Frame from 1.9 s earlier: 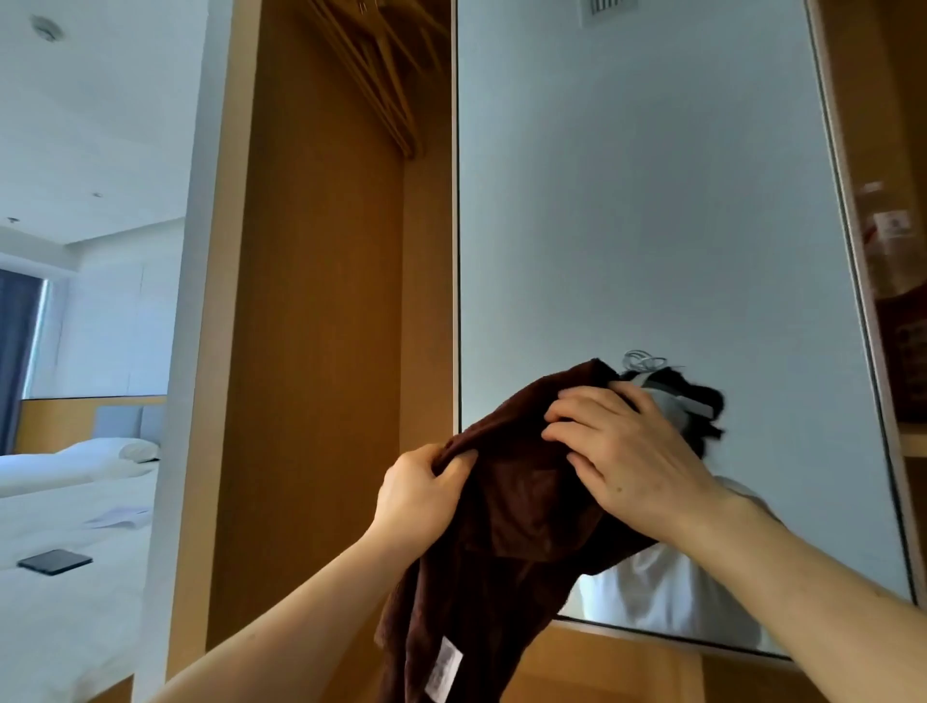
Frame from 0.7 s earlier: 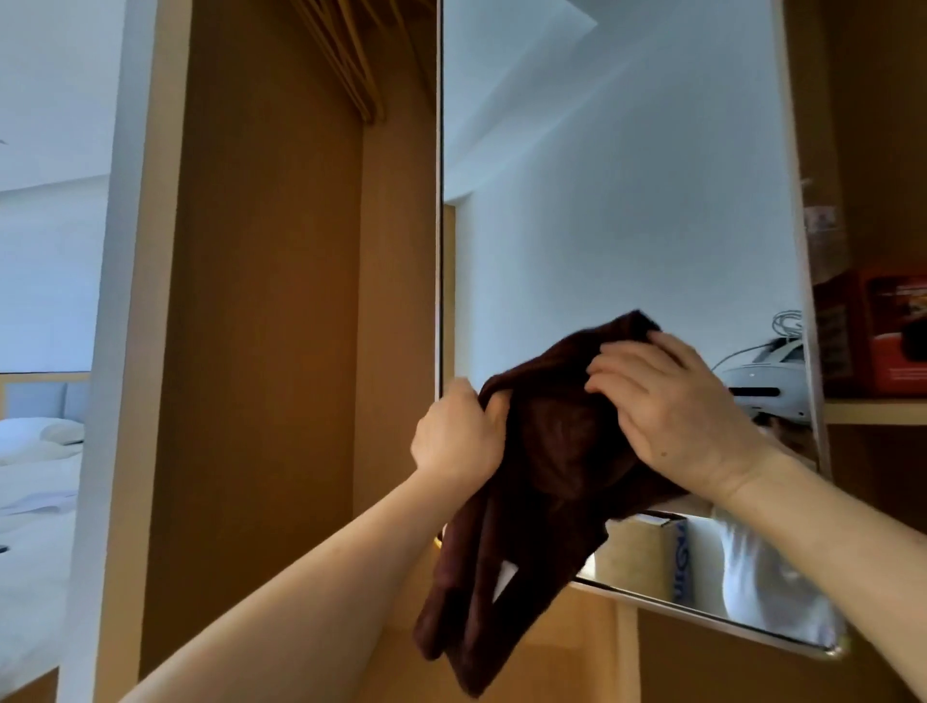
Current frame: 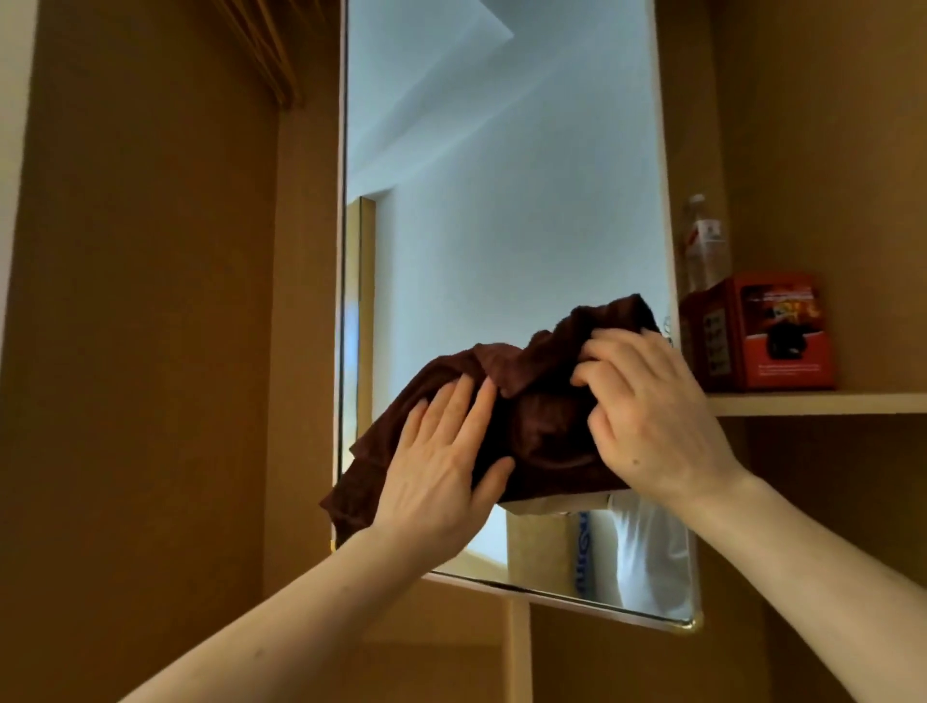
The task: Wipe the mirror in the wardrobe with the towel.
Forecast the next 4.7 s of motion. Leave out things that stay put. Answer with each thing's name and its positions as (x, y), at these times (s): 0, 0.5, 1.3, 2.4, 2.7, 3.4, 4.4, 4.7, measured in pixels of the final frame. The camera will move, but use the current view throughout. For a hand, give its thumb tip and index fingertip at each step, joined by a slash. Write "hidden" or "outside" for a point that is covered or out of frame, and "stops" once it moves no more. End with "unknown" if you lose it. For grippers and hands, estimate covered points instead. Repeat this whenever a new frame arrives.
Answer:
dark brown towel: (514, 413) (561, 328) (580, 359) (556, 329) (556, 340) (549, 176) (560, 188) (564, 178)
tall framed mirror: (507, 246) (494, 229) (505, 213) (465, 235) (464, 234) (458, 167) outside outside
left hand: (511, 450)/(488, 371) (541, 362)/(542, 287) (558, 384)/(572, 303) (564, 358)/(571, 296) (565, 362)/(576, 300) (579, 191)/(592, 136) (571, 210)/(612, 159) (572, 183)/(613, 146)
right hand: (608, 388)/(586, 372) (656, 317)/(661, 272) (665, 382)/(666, 323) (677, 332)/(679, 281) (673, 347)/(678, 292) (661, 157)/(670, 105) (667, 197)/(672, 156) (678, 181)/(670, 155)

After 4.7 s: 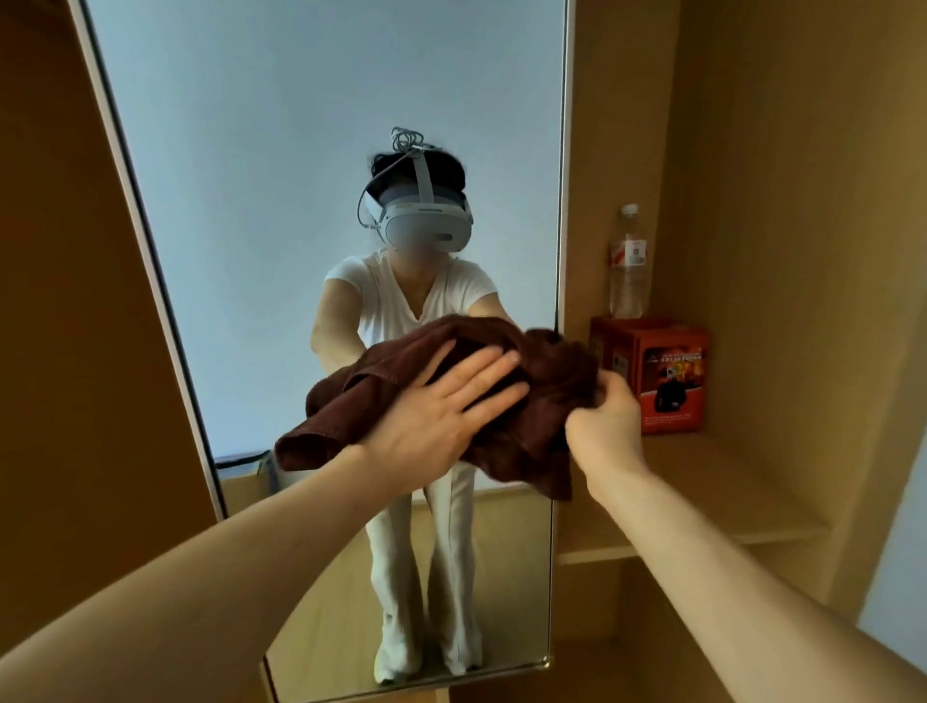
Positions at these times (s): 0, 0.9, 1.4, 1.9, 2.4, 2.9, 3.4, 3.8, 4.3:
dark brown towel: (471, 391) (651, 406) (582, 282) (576, 319) (581, 50) outside outside outside outside
left hand: (476, 418)/(518, 373) (631, 319)/(665, 315) (496, 307)/(502, 284) (478, 250)/(479, 224) (435, 87)/(437, 78) outside outside (348, 6)/outside outside
right hand: (574, 404)/(574, 359) (640, 367)/(646, 340) (570, 239)/(613, 210) (558, 289)/(597, 261) (583, 22)/outside outside outside outside outside

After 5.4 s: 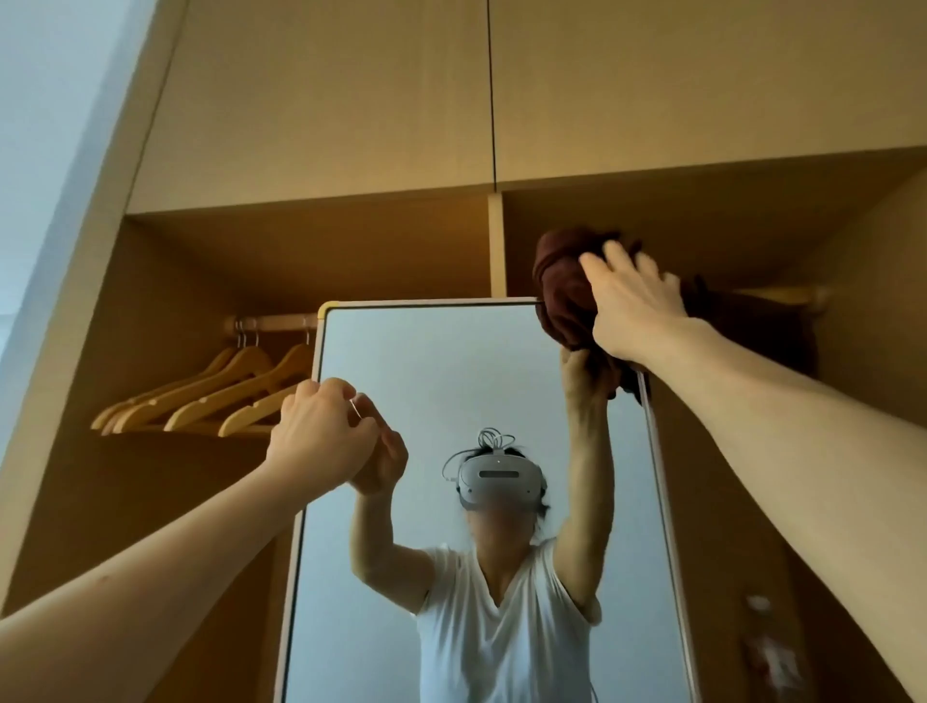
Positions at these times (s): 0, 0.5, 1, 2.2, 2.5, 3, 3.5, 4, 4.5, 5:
dark brown towel: (601, 297) (580, 315) (440, 324) (399, 327) (494, 338) (506, 337) (300, 383) (254, 390) (309, 506) (318, 391)
left hand: (368, 411)/(348, 384) (335, 397)/(319, 365) (313, 401)/(309, 351) (307, 410)/(312, 354) (306, 407)/(310, 352) (303, 406)/(305, 354) (267, 313)/(300, 335) (264, 325)/(236, 326) (342, 453)/(323, 390) (347, 319)/(332, 284)
right hand: (608, 314)/(590, 252) (594, 321)/(579, 267) (426, 299)/(403, 271) (391, 310)/(377, 283) (486, 306)/(462, 277) (484, 302)/(489, 265) (261, 348)/(247, 306) (409, 311)/(410, 287) (423, 312)/(408, 295) (418, 296)/(406, 294)

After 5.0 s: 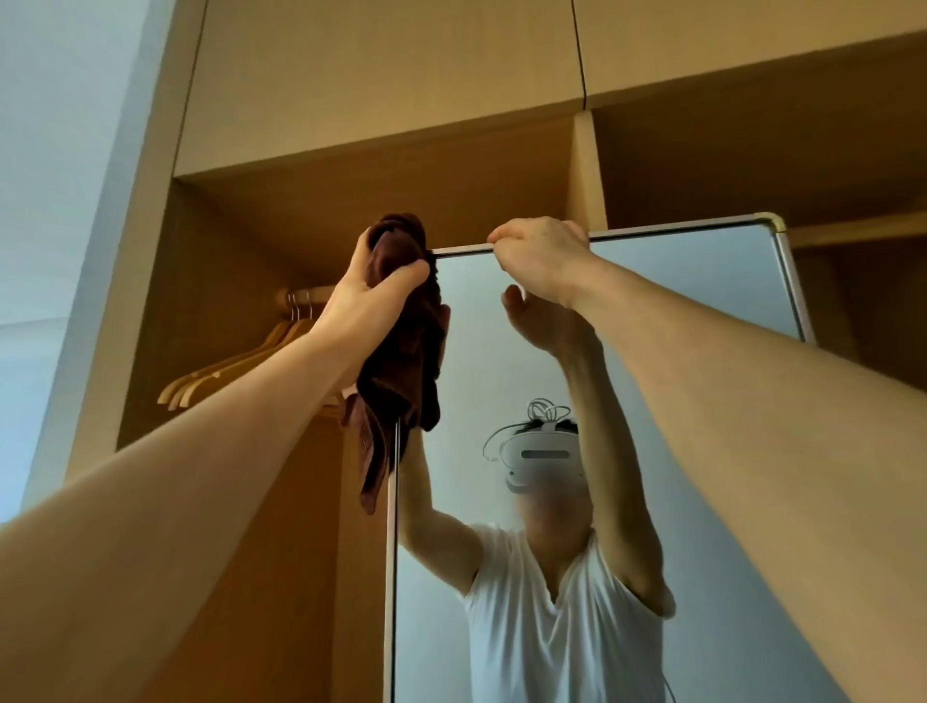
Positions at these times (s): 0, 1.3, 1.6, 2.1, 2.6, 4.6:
dark brown towel: (398, 348) (402, 408) (410, 422) (411, 423) (401, 401) outside
left hand: (430, 260)/(407, 223) (434, 329)/(403, 258) (438, 356)/(399, 281) (439, 354)/(410, 283) (432, 341)/(409, 281) outside/(369, 690)
right hand: (507, 231)/(487, 234) (522, 231)/(498, 247) (520, 235)/(495, 250) (512, 240)/(485, 240) (512, 241)/(483, 233) (386, 636)/(389, 591)

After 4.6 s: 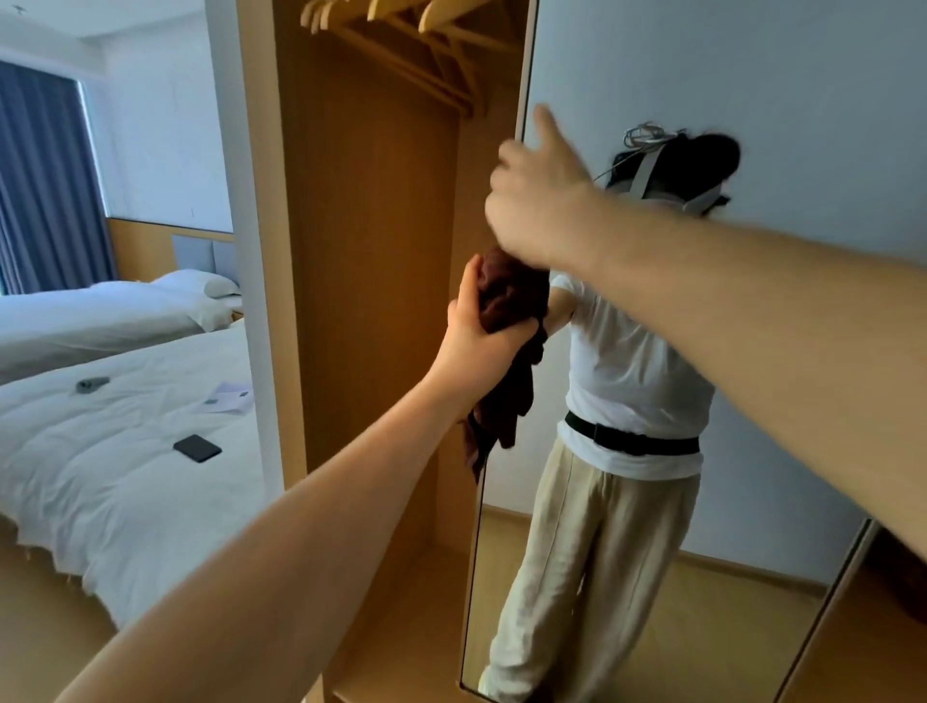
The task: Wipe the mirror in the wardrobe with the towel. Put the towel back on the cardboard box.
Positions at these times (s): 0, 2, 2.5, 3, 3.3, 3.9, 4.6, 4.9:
dark brown towel: (507, 348) hidden hidden hidden (447, 650) (517, 585) outside outside

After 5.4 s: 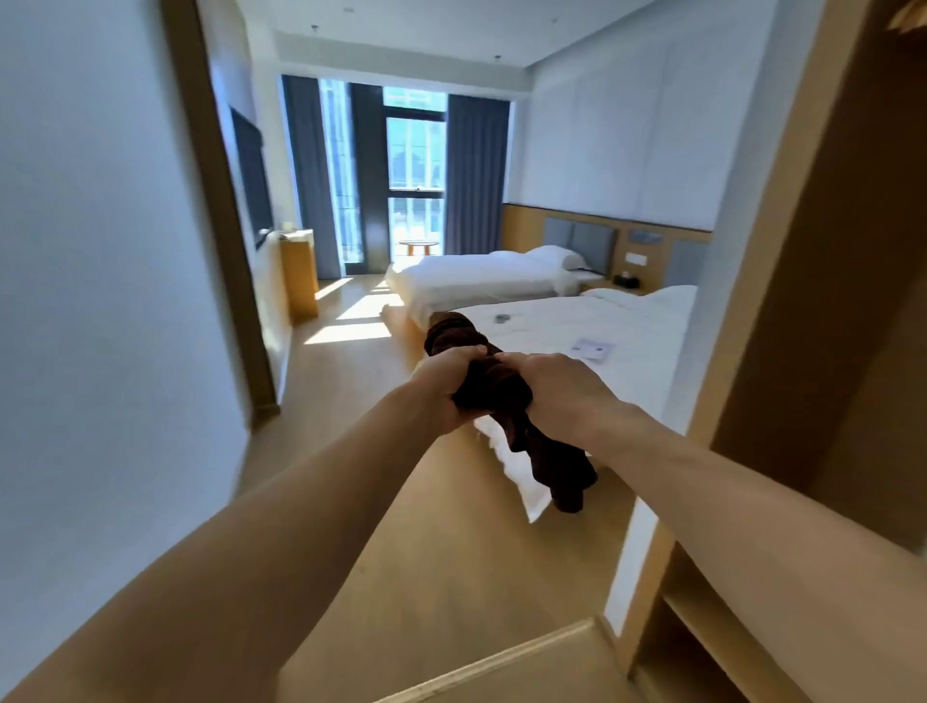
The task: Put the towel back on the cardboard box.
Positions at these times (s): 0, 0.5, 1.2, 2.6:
dark brown towel: (503, 399) (357, 416) (183, 482) (177, 638)
left hand: (493, 357)/(490, 364) (337, 381)/(336, 388) (163, 464)/(170, 469) (155, 656)/(139, 669)
right hand: (506, 382)/(484, 351) (363, 395)/(337, 382) (184, 470)/(154, 463) (193, 652)/(165, 634)

